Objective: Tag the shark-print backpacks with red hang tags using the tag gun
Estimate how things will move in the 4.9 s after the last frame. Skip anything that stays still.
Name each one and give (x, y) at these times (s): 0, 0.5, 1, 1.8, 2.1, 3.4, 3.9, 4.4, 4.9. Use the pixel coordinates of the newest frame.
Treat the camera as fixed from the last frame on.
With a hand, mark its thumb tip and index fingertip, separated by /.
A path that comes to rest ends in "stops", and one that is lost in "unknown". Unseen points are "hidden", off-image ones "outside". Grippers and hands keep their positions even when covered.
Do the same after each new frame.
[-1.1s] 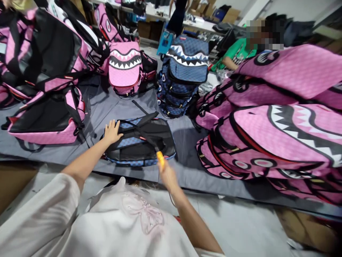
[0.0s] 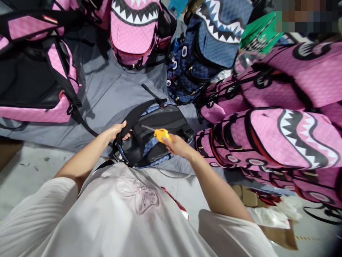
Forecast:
blue checkered shark backpack: (152, 133) (154, 135) (150, 122) (152, 124) (152, 122) (153, 120) (154, 120) (156, 120) (158, 119)
yellow-handled tool with metal tip: (161, 135) (178, 146) (194, 149) (198, 139) (199, 136) hidden hidden hidden (153, 172)
left hand: (125, 121)/(131, 131) (143, 140)/(142, 129) (138, 129)/(133, 115) (140, 138)/(140, 138) (150, 149)/(151, 138) (135, 111)/(137, 115) unknown
right hand: (165, 134)/(165, 138) (181, 147)/(182, 149) (189, 156)/(188, 156) unknown

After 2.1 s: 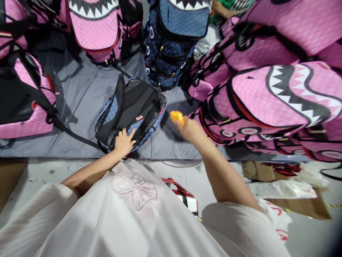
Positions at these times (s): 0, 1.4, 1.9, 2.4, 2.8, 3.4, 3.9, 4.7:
blue checkered shark backpack: (131, 114) (131, 112) (131, 111) (130, 110) (135, 110) (134, 109) (138, 111) (142, 111)
yellow-handled tool with metal tip: (176, 117) hidden hidden hidden (142, 163) (133, 170) (148, 150) (146, 142)
left hand: (135, 141)/(134, 130) (112, 106)/(116, 111) unknown

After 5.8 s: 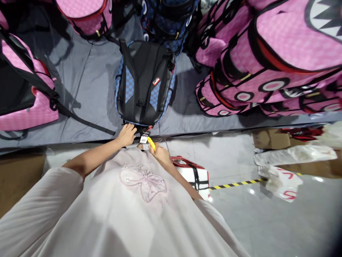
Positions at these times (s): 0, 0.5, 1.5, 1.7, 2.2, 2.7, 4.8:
blue checkered shark backpack: (144, 83) (144, 83) (136, 77) (134, 76) (123, 83) (122, 83) (138, 90)
yellow-handled tool with metal tip: (151, 143) (149, 143) (149, 136) (151, 145) (153, 142) (163, 119) (126, 137)
right hand: (149, 147)/(153, 147) (146, 146)/(149, 148) (146, 140)/(149, 140) (147, 147)/(149, 149) (152, 144)/(152, 145) (158, 124)/(161, 124) (148, 127)/(144, 128)

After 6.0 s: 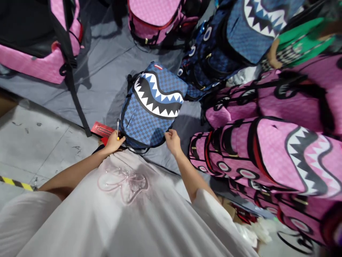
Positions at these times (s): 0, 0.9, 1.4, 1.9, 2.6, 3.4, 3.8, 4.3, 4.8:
blue checkered shark backpack: (153, 107) (158, 107) (161, 107) (162, 107) (166, 105) stops
yellow-handled tool with metal tip: (118, 136) (118, 134) hidden hidden (137, 104) (136, 105) (135, 107) (134, 109) (136, 107)
right hand: (162, 134)/(162, 131) (176, 125)/(174, 123) (188, 116)/(188, 109) (189, 116)/(189, 112) (154, 128)/(153, 124) (151, 133)/(149, 128) (150, 135)/(148, 133) (136, 131)/(132, 125) (135, 135)/(131, 134)

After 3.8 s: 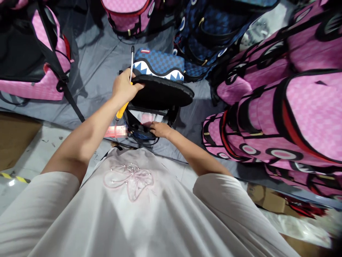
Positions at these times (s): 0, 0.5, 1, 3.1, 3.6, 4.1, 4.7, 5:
blue checkered shark backpack: (157, 95) (155, 94) (157, 94) (155, 96) (155, 96) (156, 94) (147, 101) (145, 100)
yellow-handled tool with metal tip: (124, 105) (123, 107) (124, 104) (124, 106) (124, 106) (121, 109) (114, 120) (118, 120)
left hand: (140, 82)/(134, 81) (140, 88)/(134, 82) (141, 86)/(136, 79) (140, 88)/(134, 80) (140, 88)/(135, 81) (138, 97)/(134, 90) (120, 106)/(120, 102) (123, 105)/(125, 101)
right hand: (150, 129)/(149, 128) (136, 129)/(132, 124) (136, 132)/(132, 132) (157, 127)/(158, 125) (146, 127)/(145, 127) (139, 128)/(139, 129) (135, 137)/(133, 135) (123, 106)/(125, 105)

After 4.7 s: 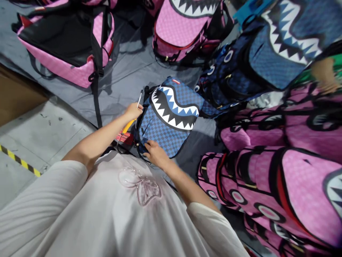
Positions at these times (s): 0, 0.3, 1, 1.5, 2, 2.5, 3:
blue checkered shark backpack: (168, 120) (166, 117) (163, 115) (163, 113) (165, 112) (168, 111) (172, 115)
yellow-handled tool with metal tip: (130, 124) (132, 124) (132, 119) (134, 112) (141, 110) (141, 127) (138, 130)
left hand: (141, 113)/(142, 110) (143, 114)/(145, 110) (142, 108)/(145, 105) (148, 101)/(147, 99) (154, 97)/(151, 97) (149, 136)/(153, 131) (147, 139)/(150, 132)
right hand: (146, 148)/(143, 144) (145, 115)/(145, 114) (145, 104)/(146, 105) (145, 105)/(144, 105) (141, 147)/(137, 144) (144, 146)/(143, 143) (187, 156)/(185, 155)

